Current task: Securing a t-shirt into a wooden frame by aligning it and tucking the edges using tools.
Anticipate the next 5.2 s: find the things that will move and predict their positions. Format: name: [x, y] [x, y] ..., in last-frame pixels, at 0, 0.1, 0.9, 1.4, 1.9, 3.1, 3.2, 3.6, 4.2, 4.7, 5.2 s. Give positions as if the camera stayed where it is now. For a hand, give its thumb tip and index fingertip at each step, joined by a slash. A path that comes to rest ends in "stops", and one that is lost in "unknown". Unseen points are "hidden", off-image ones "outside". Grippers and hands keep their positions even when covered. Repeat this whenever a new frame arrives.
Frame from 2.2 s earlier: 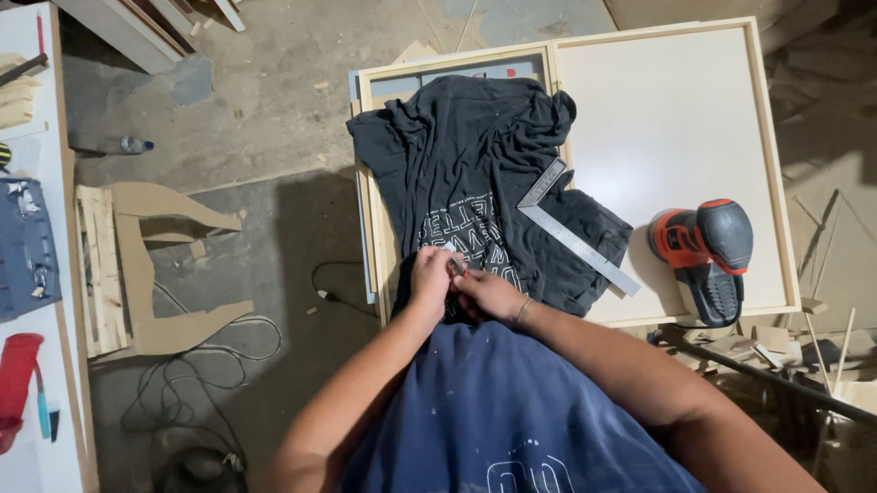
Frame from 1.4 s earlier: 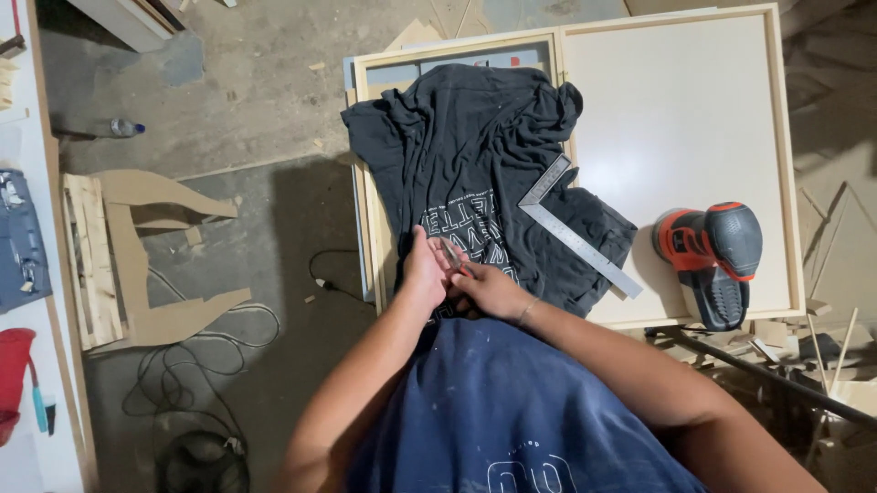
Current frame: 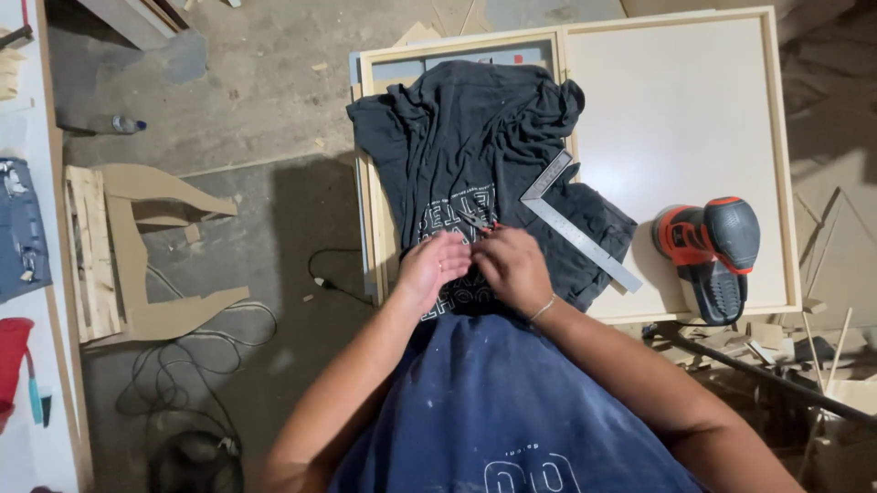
black t-shirt with white lettering: [474, 183] [474, 183] [486, 212] [470, 203] [462, 199] [458, 204] [457, 203] [458, 194] [463, 200] stops
metal try square: [556, 223] [556, 223] [552, 212] [520, 238] [505, 239] [514, 239] [514, 238] [501, 235] [433, 239] [457, 239] [459, 230]
left hand: [444, 232]/[462, 237] [445, 244]/[443, 245] [513, 166]/[509, 147] [482, 138]/[480, 123] [391, 154]/[384, 150] [534, 108]/[538, 106] [520, 92]/[518, 92] [480, 68]/[481, 65] [435, 127]/[452, 137] [423, 117]/[432, 123] [403, 144]/[401, 143]
right hand: [473, 256]/[472, 248] [513, 239]/[518, 221] [575, 264]/[592, 257] [553, 292]/[567, 289] [518, 296]/[532, 302] [511, 302]/[527, 299] [510, 304]/[526, 303] [495, 304]/[516, 294] [439, 299]/[457, 291] [449, 302]/[467, 294] [451, 290]/[468, 284]

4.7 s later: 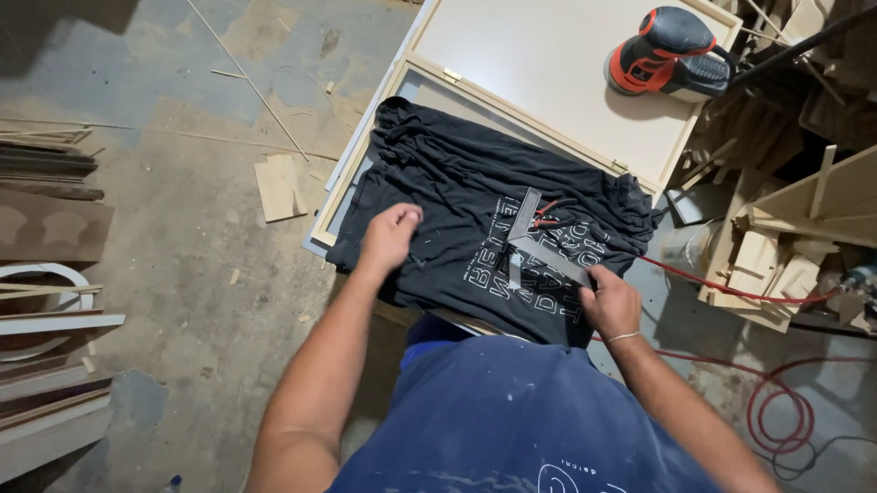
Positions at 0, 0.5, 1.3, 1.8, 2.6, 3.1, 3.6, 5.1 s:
black t-shirt with white lettering: [480, 222] [480, 222] [480, 222] [480, 222] [496, 228] [508, 220] stops
metal try square: [537, 249] [532, 243] [537, 255] [548, 249] [575, 213] [561, 209] [551, 211] [533, 195]
left hand: [416, 213]/[423, 209] [427, 245]/[425, 246] [424, 240]/[422, 239] [508, 166]/[502, 169] [517, 159]/[508, 162] [515, 128]/[510, 136] [516, 131]/[507, 133] [525, 126]/[521, 121]
right hand: [584, 289]/[585, 270] [576, 281]/[577, 264] [576, 293]/[579, 277] [592, 287]/[595, 270] [615, 251]/[616, 238] [608, 243]/[608, 227] [599, 245]/[600, 227] [578, 219]/[573, 197]

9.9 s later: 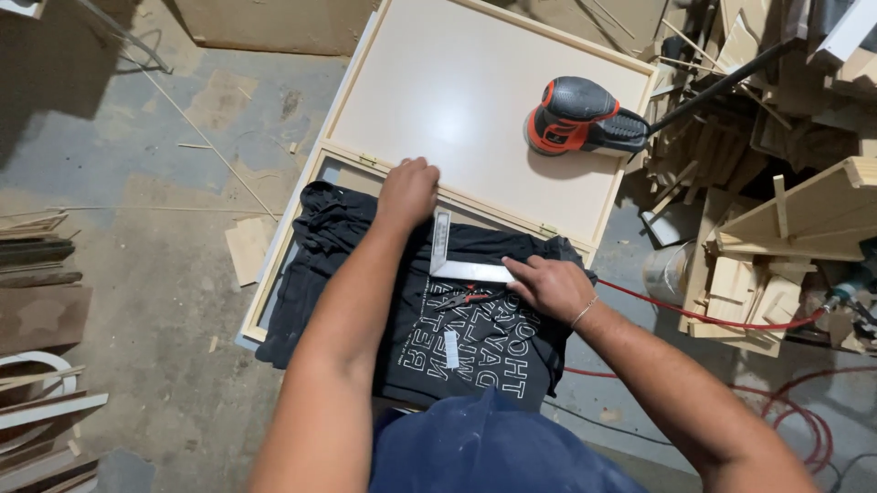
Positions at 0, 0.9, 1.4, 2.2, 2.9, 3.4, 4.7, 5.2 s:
metal try square: [459, 270] [460, 273] [465, 262] [471, 273] [470, 262] [470, 255] [489, 260] [498, 255]
left hand: [436, 189]/[430, 186] [421, 223]/[403, 190] stops
right hand: [510, 285]/[503, 262] [509, 288]/[501, 263] [515, 278]/[505, 253] [523, 278]/[512, 257] [523, 266]/[513, 245] [522, 264]/[513, 243] [546, 255]/[530, 235] [550, 234]/[529, 218]

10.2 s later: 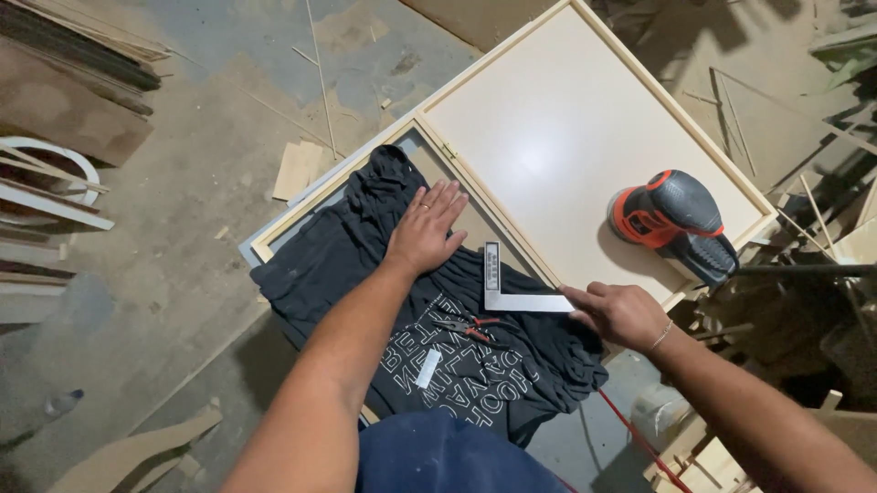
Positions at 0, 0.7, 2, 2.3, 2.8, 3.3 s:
metal try square: [513, 301] [513, 298] [508, 336] [503, 389] [458, 388] [470, 395]
left hand: [467, 236]/[467, 198] [466, 235]/[467, 197] [405, 162]/[412, 155] [352, 261]/[347, 259] [356, 300]/[356, 296] [358, 289]/[363, 289]
right hand: [570, 316]/[563, 291] [571, 315]/[561, 291] [526, 400]/[534, 375] [503, 461]/[516, 437] [453, 459]/[471, 435] [455, 468]/[472, 447]

